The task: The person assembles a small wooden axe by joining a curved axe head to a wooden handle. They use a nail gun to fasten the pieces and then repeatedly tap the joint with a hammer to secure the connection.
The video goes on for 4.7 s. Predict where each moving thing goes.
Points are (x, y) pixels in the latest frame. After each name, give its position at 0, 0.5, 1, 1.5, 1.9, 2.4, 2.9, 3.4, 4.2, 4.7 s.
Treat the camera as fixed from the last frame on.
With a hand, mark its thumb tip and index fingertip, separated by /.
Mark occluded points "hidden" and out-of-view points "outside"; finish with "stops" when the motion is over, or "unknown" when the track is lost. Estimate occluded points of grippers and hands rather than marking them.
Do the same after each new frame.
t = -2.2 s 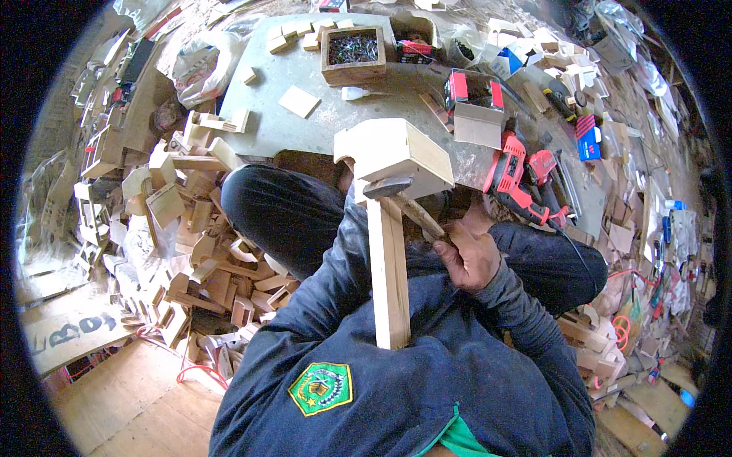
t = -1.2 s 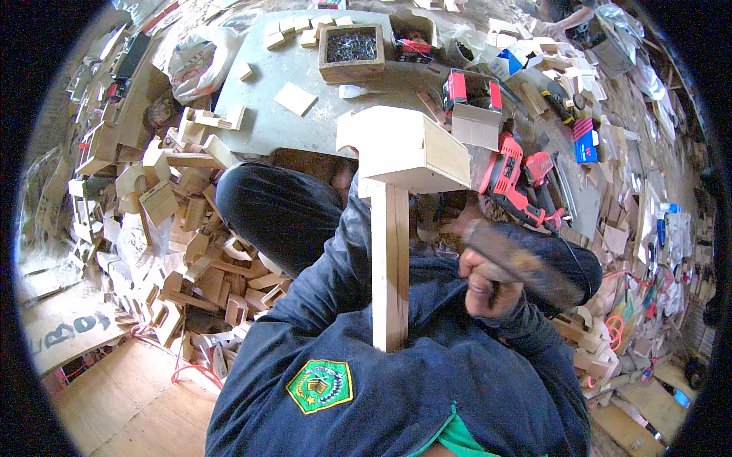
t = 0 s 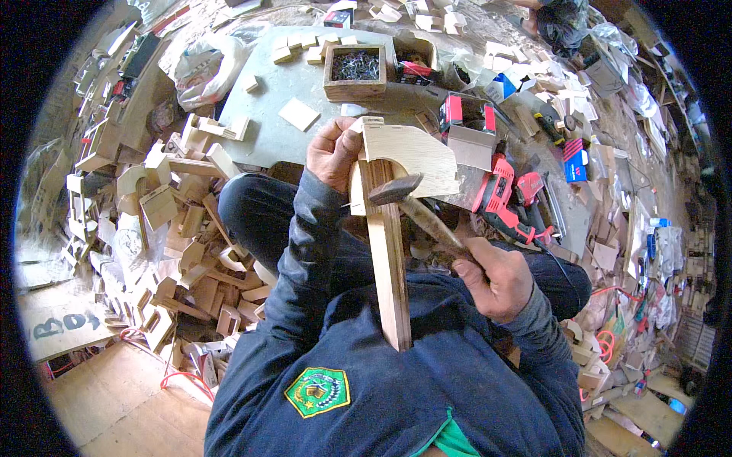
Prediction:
wooden axe-shaped assembly: (381, 206) (380, 194) (378, 195) (401, 200) (405, 205) (391, 195) (380, 195) (394, 200) (397, 197) (406, 207)
hammer with wooden handle: (428, 221) (441, 230) (484, 260) (435, 234) (462, 252) (441, 212) (454, 226) (488, 241) (446, 242) (461, 245)
left hand: (346, 126)/(358, 127) (352, 129)/(363, 127) (338, 126)/(373, 124) (374, 171)/(407, 176) (384, 154)/(414, 159) (387, 121)/(376, 126) (321, 135)/(371, 119) (355, 129)/(379, 129) (352, 134)/(386, 131) (361, 163)/(423, 162)
right hand: (464, 262)/(463, 241) (479, 271)/(483, 251) (472, 285)/(476, 264) (448, 265)/(454, 252) (458, 273)/(465, 258) (460, 255)/(460, 243) (462, 269)/(461, 258) (482, 277)/(487, 262) (472, 277)/(480, 267) (450, 264)/(456, 252)

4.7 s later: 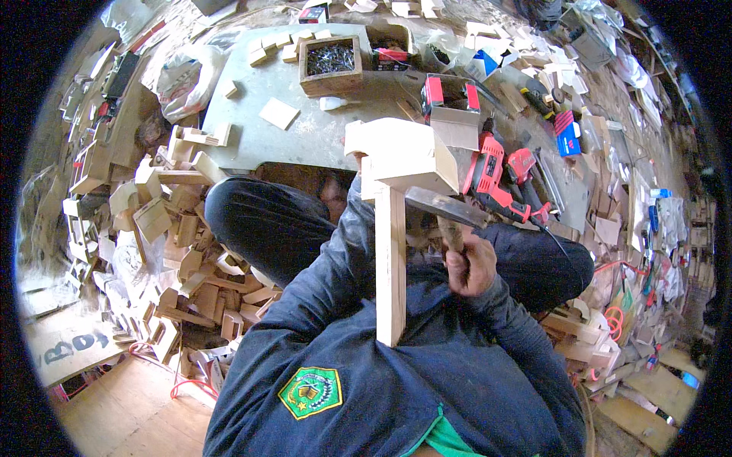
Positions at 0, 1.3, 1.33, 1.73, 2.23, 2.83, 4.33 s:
wooden axe-shaped assembly: (390, 194) (395, 203) (395, 203) (393, 211) (396, 203) (404, 187) (406, 216)
hammer with wooden handle: (451, 228) (462, 239) (471, 244) (430, 226) (473, 252) (467, 228) (503, 258)
left hand: (339, 155)/(403, 147) (352, 162)/(411, 159) (352, 162)/(412, 159) (356, 165)/(414, 163) (359, 163)/(416, 162) (378, 114)/(400, 117) (425, 141)/(386, 122)
right hand: (440, 250)/(446, 237) (448, 248)/(450, 232) (451, 248)/(453, 232) (447, 250)/(454, 239) (457, 259)/(461, 248) (468, 253)/(465, 235) (572, 308)/(533, 268)

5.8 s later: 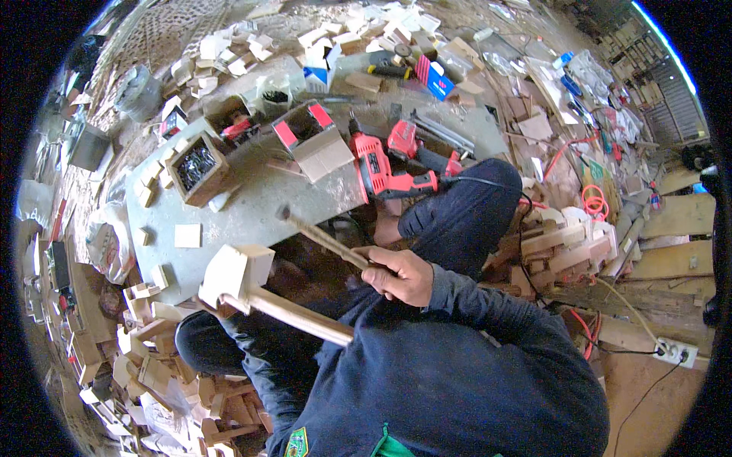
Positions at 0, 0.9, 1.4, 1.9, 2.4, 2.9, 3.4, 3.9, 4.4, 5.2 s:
wooden axe-shaped assembly: (254, 295) (252, 266) (246, 263) (245, 254) (259, 251) (264, 249) (271, 249) (270, 252) (276, 249) (278, 244)
hammer with wooden handle: (329, 243) (322, 274) (313, 291) (321, 274) (332, 257) (366, 217) (342, 239) (338, 262) (344, 240) (351, 226)
left hand: (196, 305)/(222, 269) (224, 280)/(201, 273) (224, 269)/(197, 269) (221, 256)/(197, 254) (237, 251)/(211, 252) (241, 244)/(215, 248) (240, 244)/(221, 246) (242, 246)/(227, 246) (242, 248)/(231, 248) (252, 236)/(237, 241)
right hand: (366, 274)/(357, 267) (369, 319)/(338, 272) (369, 326)/(329, 284) (371, 310)/(337, 272) (365, 292)/(340, 254) (381, 255)/(367, 214) (371, 284)/(350, 243) (373, 295)/(349, 257) (370, 290)/(353, 241) (364, 261)/(357, 217)

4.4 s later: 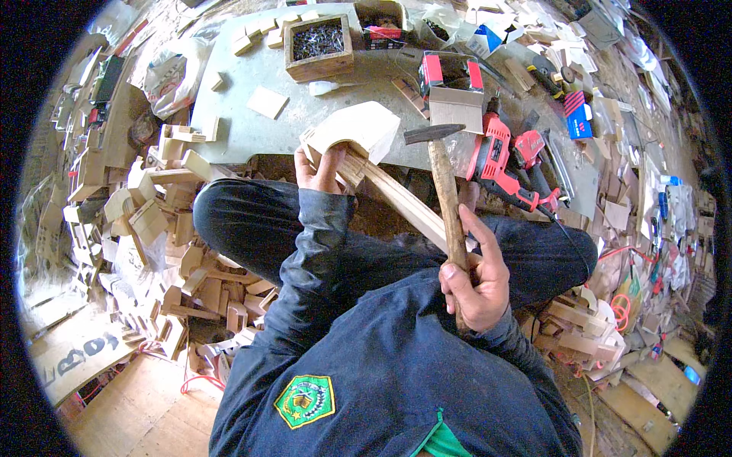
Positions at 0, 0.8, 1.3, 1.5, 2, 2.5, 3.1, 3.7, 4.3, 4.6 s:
wooden axe-shaped assembly: (366, 167) (364, 163) (349, 156) (345, 152) (331, 141) (357, 141) (374, 154) (386, 156) (379, 149) (360, 141)
hammer with wooden handle: (448, 203) (456, 194) (456, 179) (456, 169) (398, 141) (401, 132) stops
left hand: (332, 146)/(317, 138) (345, 140)/(322, 135) (357, 127)/(328, 106) (352, 123)/(327, 104) (304, 117)/(307, 97) (325, 123)/(324, 117) (354, 152)/(338, 130) (375, 150)/(345, 127) (384, 147)/(350, 135) (370, 144)/(342, 130)
right hand: (450, 268)/(460, 212) (453, 235)/(471, 191) (448, 229)/(462, 186) (449, 212)/(461, 173) (401, 149)/(398, 125) (379, 199)/(359, 147) (390, 203)/(385, 171) (384, 200)/(391, 187) (392, 192)/(391, 182) (376, 184)/(379, 170)

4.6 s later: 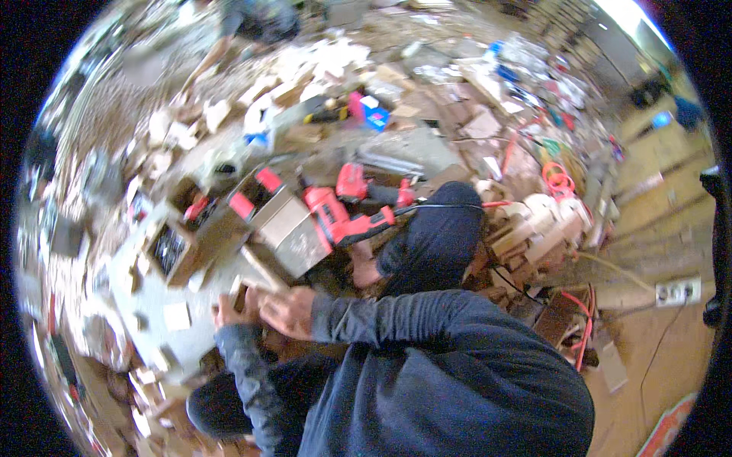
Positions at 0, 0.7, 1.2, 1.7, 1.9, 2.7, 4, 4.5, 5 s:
wooden axe-shaped assembly: (245, 299) (253, 309) (249, 299) (223, 335) (209, 354) (256, 313) (269, 346) stops
hammer with wooden handle: (263, 270) (263, 270) (263, 270) (263, 270) (263, 270) (267, 317) (318, 324) (341, 318) (315, 327)
left hand: (254, 294)/(232, 298) (247, 302)/(224, 296) (225, 300)/(215, 299) (193, 335)/(196, 319) (174, 362)/(181, 338) (227, 317)/(243, 300) (235, 338)/(261, 320) (231, 340)/(255, 318) (229, 341)/(250, 318)
right hand: (275, 320)/(268, 309) (279, 308)/(272, 294) (273, 323)/(267, 310) (301, 275)/(295, 261) (297, 276)/(295, 251) (302, 324)/(299, 319) (352, 328)/(345, 315) (362, 331)/(347, 313) (366, 331)/(349, 319)

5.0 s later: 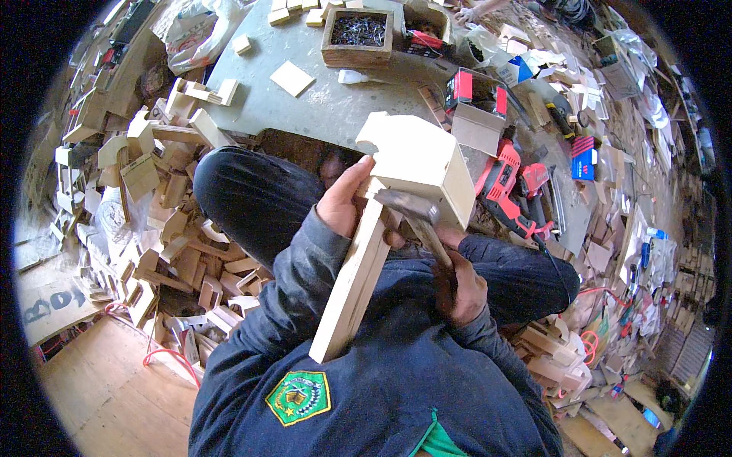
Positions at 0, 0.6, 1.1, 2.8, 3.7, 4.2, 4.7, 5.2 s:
wooden axe-shaped assembly: (380, 206) (379, 215) (386, 208) (392, 215) (397, 216) (403, 215) (397, 209) (408, 215)
hammer with wooden handle: (426, 232) (417, 234) (481, 295) (440, 251) (442, 249) (511, 333) (447, 252) (519, 343)
left hand: (358, 153)/(395, 160) (361, 153)/(396, 160) (356, 154)/(393, 162) (368, 154)/(404, 160) (385, 150)/(417, 160) (387, 155)/(429, 172) (376, 151)/(421, 164) (387, 159)/(433, 174)
right hand: (443, 280)/(447, 258) (437, 284)/(445, 261) (445, 296)/(459, 277) (454, 293)/(467, 268) (460, 290)/(470, 265) (460, 300)/(478, 279) (462, 294)/(472, 275) (469, 301)/(480, 281)

